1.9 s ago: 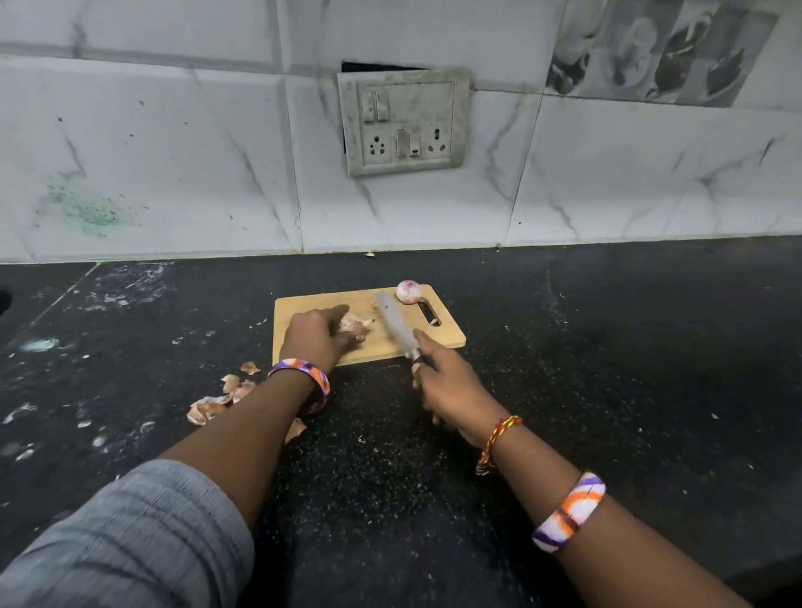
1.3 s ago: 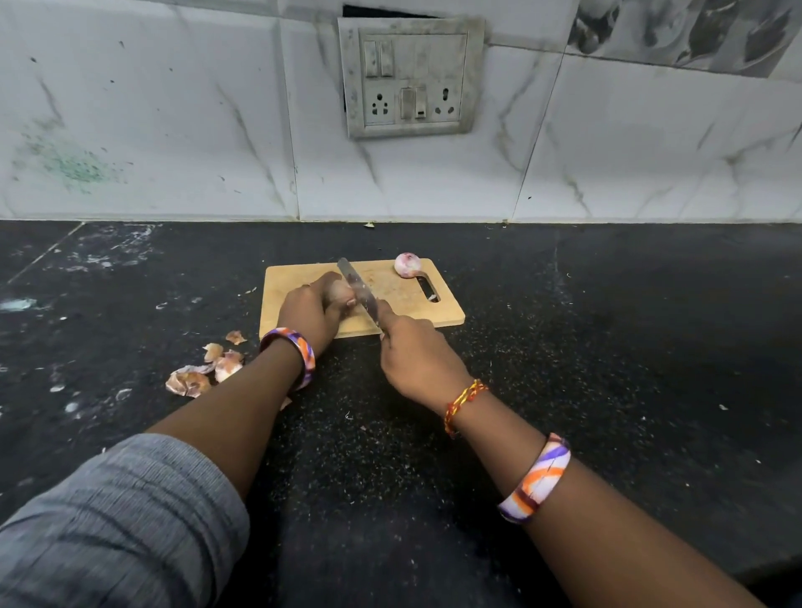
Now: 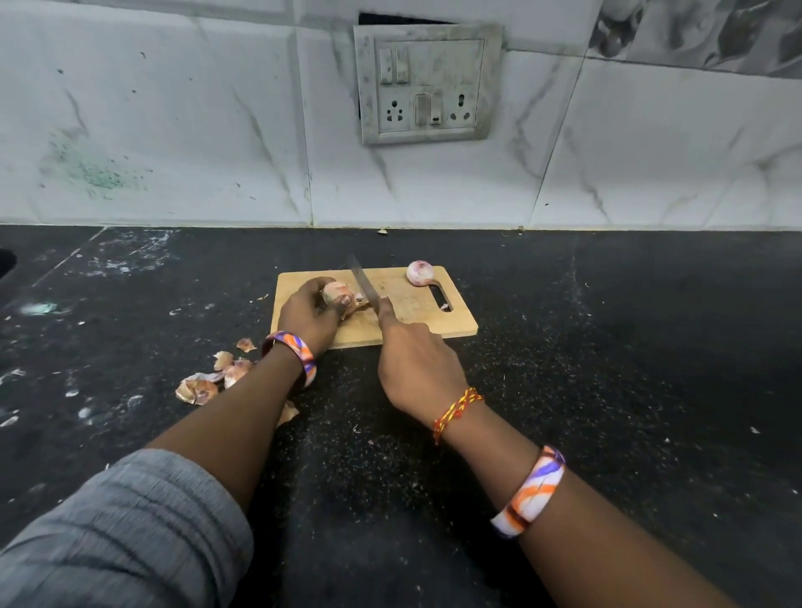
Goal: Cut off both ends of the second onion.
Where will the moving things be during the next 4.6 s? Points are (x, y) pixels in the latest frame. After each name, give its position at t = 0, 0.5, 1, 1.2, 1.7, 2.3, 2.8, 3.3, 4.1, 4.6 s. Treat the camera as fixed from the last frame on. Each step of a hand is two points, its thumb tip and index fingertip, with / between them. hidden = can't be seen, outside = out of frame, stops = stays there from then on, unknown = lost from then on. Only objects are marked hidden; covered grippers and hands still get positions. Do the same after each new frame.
small red onion: (337, 296) (333, 298) (327, 290) (311, 290) (339, 301) (334, 298) (337, 299) (335, 300) (312, 293) (318, 292)
black-handled kitchen knife: (378, 307) (362, 312) (385, 316) (363, 325) (395, 316) (370, 323) (357, 310) (346, 310) (357, 336) (367, 317)
left hand: (343, 299)/(332, 282) (347, 312)/(332, 282) (338, 290)/(318, 278) (321, 284)/(307, 253) (346, 305)/(340, 280) (335, 312)/(327, 278) (332, 310)/(329, 276) (335, 309)/(330, 279) (320, 300)/(308, 272) (317, 298)/(320, 268)
right hand: (394, 348)/(383, 284) (373, 355)/(370, 303) (403, 366)/(391, 300) (391, 374)/(371, 308) (413, 354)/(399, 295) (376, 342)/(367, 292) (367, 354)/(356, 297) (360, 356)/(354, 299) (372, 383)/(360, 320) (384, 365)/(374, 302)

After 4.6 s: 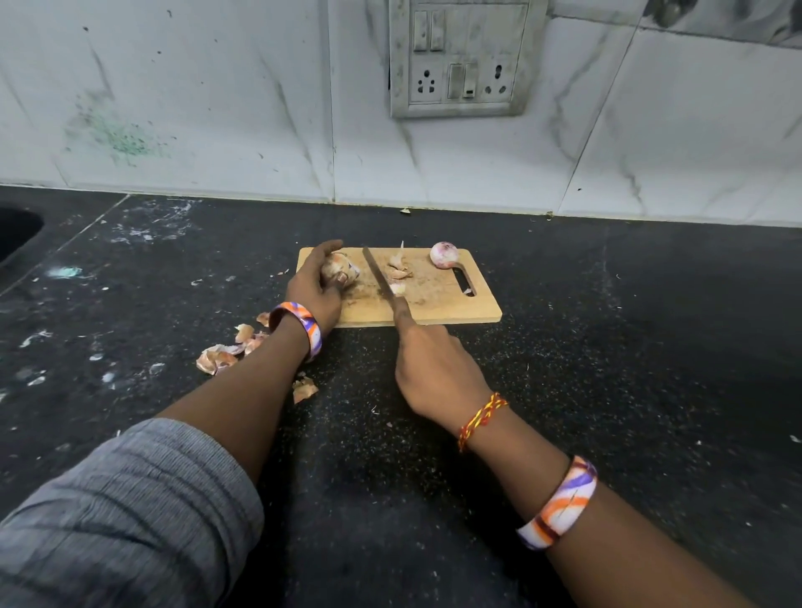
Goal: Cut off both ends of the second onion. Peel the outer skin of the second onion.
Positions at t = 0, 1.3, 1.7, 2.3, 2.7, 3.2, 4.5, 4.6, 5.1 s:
small red onion: (340, 270) (368, 283) (389, 279) (380, 285) (384, 277) (386, 284) (393, 280) (395, 277) (382, 282)
black-handled kitchen knife: (391, 297) (449, 309) stops
left hand: (339, 276)/(342, 245) (352, 252)/(357, 294) (358, 277)/(365, 265) (371, 279)/(370, 273) (367, 269)/(370, 262) (362, 278)/(364, 270) (354, 282)/(351, 287) (355, 285)/(355, 286) (368, 283)/(368, 276)
right hand: (406, 348)/(398, 282) (352, 293)/(373, 255) (375, 278)/(389, 258) (366, 308)/(383, 265) (386, 286)/(390, 259) (393, 281)/(393, 268) (409, 276)/(397, 264) (409, 276)/(402, 261) (389, 282)/(374, 261)

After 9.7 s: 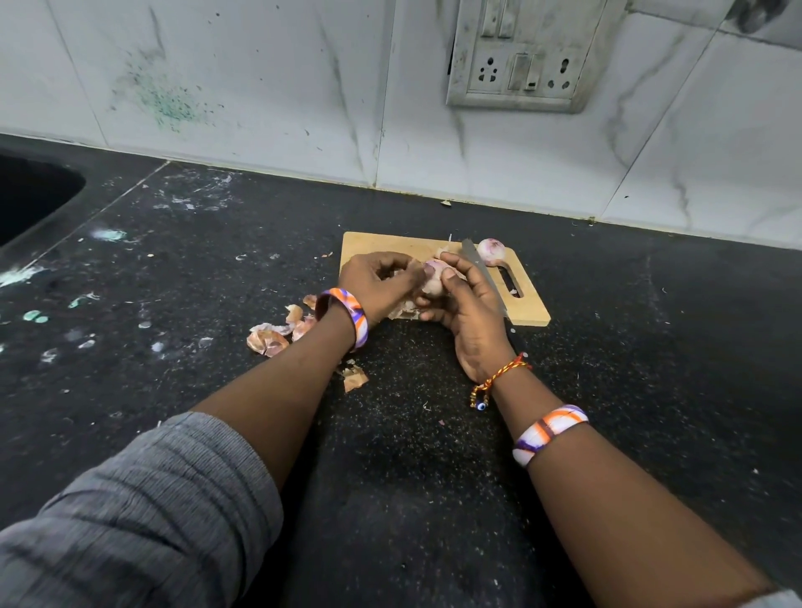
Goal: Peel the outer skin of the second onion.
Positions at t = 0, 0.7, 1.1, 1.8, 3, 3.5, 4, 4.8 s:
left hand: (425, 270)/(423, 264) (420, 279)/(422, 272) (409, 280)/(413, 274) (409, 282)/(418, 275) (401, 271)/(410, 273) (406, 269)/(406, 261) (419, 275)/(413, 259) (413, 281)/(416, 271)
right hand: (443, 271)/(438, 254) (447, 277)/(441, 261) (443, 278)/(434, 262) (436, 270)/(423, 260) (437, 274)/(436, 272) (406, 301)/(419, 263) (418, 293)/(435, 263) (421, 285)/(424, 266)

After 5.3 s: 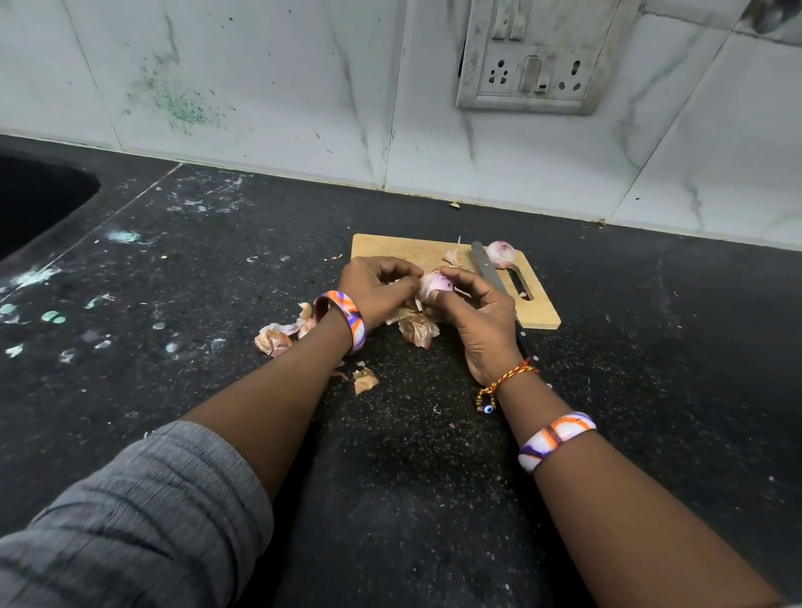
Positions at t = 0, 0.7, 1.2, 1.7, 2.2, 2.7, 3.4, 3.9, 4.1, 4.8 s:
small red onion: (435, 288) (433, 296) (434, 295) (433, 297) (453, 280) (446, 284) (436, 291) (431, 290) (433, 290) (428, 296)
left hand: (413, 282)/(419, 276) (408, 289)/(412, 291) (416, 293)/(423, 277) (416, 296)/(416, 287) (400, 280)/(417, 294) (435, 287)/(430, 266) (414, 297)/(417, 283) (406, 288)/(401, 292) (414, 285)/(410, 277) (406, 292)/(409, 286)
right hand: (427, 295)/(435, 270) (420, 305)/(434, 280) (413, 311)/(429, 274) (420, 312)/(431, 276) (466, 276)/(453, 259) (459, 271)/(446, 259) (424, 293)/(435, 273) (434, 286)/(436, 270) (438, 289)/(438, 271) (425, 298)/(433, 280)

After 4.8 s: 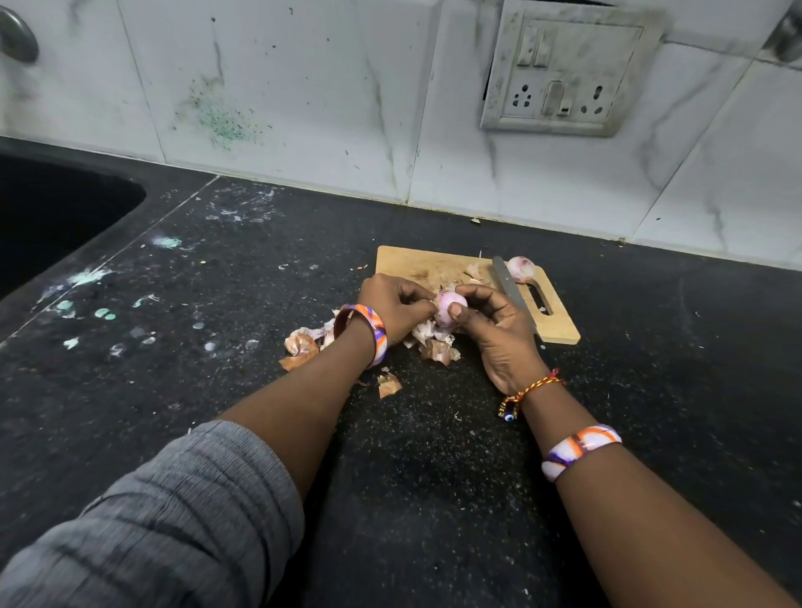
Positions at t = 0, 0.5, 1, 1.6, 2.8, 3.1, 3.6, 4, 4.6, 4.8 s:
small red onion: (450, 307) (453, 306) (455, 303) (451, 305) (463, 295) (469, 293) (459, 298) (455, 302) (451, 303) (458, 301)
left hand: (429, 302)/(432, 297) (434, 304)/(434, 292) (449, 299)/(437, 293) (428, 300)/(430, 303) (434, 299)/(437, 292) (438, 314)/(445, 304) (409, 297)/(431, 299) (440, 304)/(440, 299) (424, 303)/(431, 298) (433, 299)/(437, 297)
right hand: (447, 308)/(456, 291) (448, 308)/(458, 292) (454, 306)/(463, 289) (437, 325)/(446, 286) (468, 291)/(467, 277) (475, 289)/(474, 278) (444, 315)/(458, 274) (441, 322)/(454, 284) (443, 321)/(454, 288) (446, 314)/(463, 286)

